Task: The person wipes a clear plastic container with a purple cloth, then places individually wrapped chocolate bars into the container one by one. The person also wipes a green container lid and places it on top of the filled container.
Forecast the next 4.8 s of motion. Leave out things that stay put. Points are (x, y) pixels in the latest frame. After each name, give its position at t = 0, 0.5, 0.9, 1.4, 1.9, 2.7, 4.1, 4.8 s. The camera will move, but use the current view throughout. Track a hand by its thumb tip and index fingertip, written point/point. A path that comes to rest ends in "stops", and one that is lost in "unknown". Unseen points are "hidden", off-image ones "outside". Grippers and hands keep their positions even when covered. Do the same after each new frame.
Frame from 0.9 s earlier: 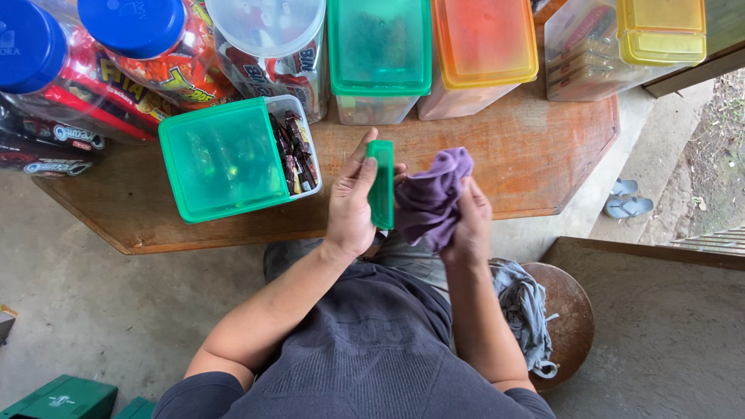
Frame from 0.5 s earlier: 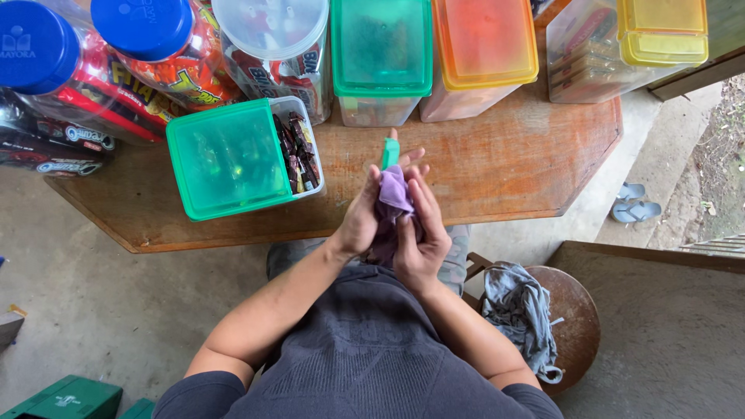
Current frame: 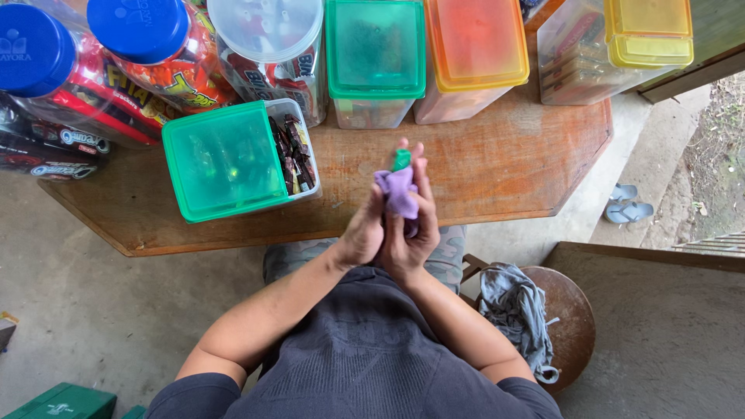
purple cloth: (397, 196) (430, 177) (417, 159) (406, 167) (386, 191) (410, 149) (400, 189) (433, 166)
small green lid flap: (399, 177) (391, 192) (407, 189) (390, 199) (383, 173) (390, 207) hidden (377, 219)
left hand: (369, 184)/(397, 138) (373, 168)/(399, 146) (392, 198)/(410, 159) (367, 187)/(401, 149) (341, 171)/(382, 133) (341, 177)/(410, 160) (381, 215)/(411, 170) (371, 214)/(379, 170)
right hand: (389, 207)/(397, 189) (429, 179)/(434, 161) (420, 173)/(428, 147) (401, 194)/(415, 160) (377, 219)/(388, 184) (435, 148)/(435, 125) (396, 205)/(408, 170) (440, 175)/(474, 144)

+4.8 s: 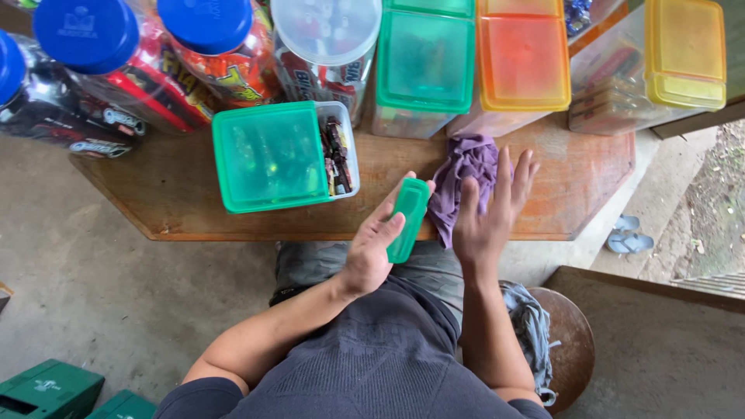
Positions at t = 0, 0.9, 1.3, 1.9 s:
small green lid flap: (406, 220) (359, 162) (339, 161) (322, 161)
clear green-lidded container of chocolate bars: (285, 155) (266, 169) stops
left hand: (402, 215)/(410, 173) (297, 223)/(291, 112) (297, 225)/(287, 114) (295, 222)/(281, 109)
right hand: (470, 183)/(508, 156) (365, 152)/(365, 127) (343, 148)/(350, 112) (322, 145)/(332, 107)

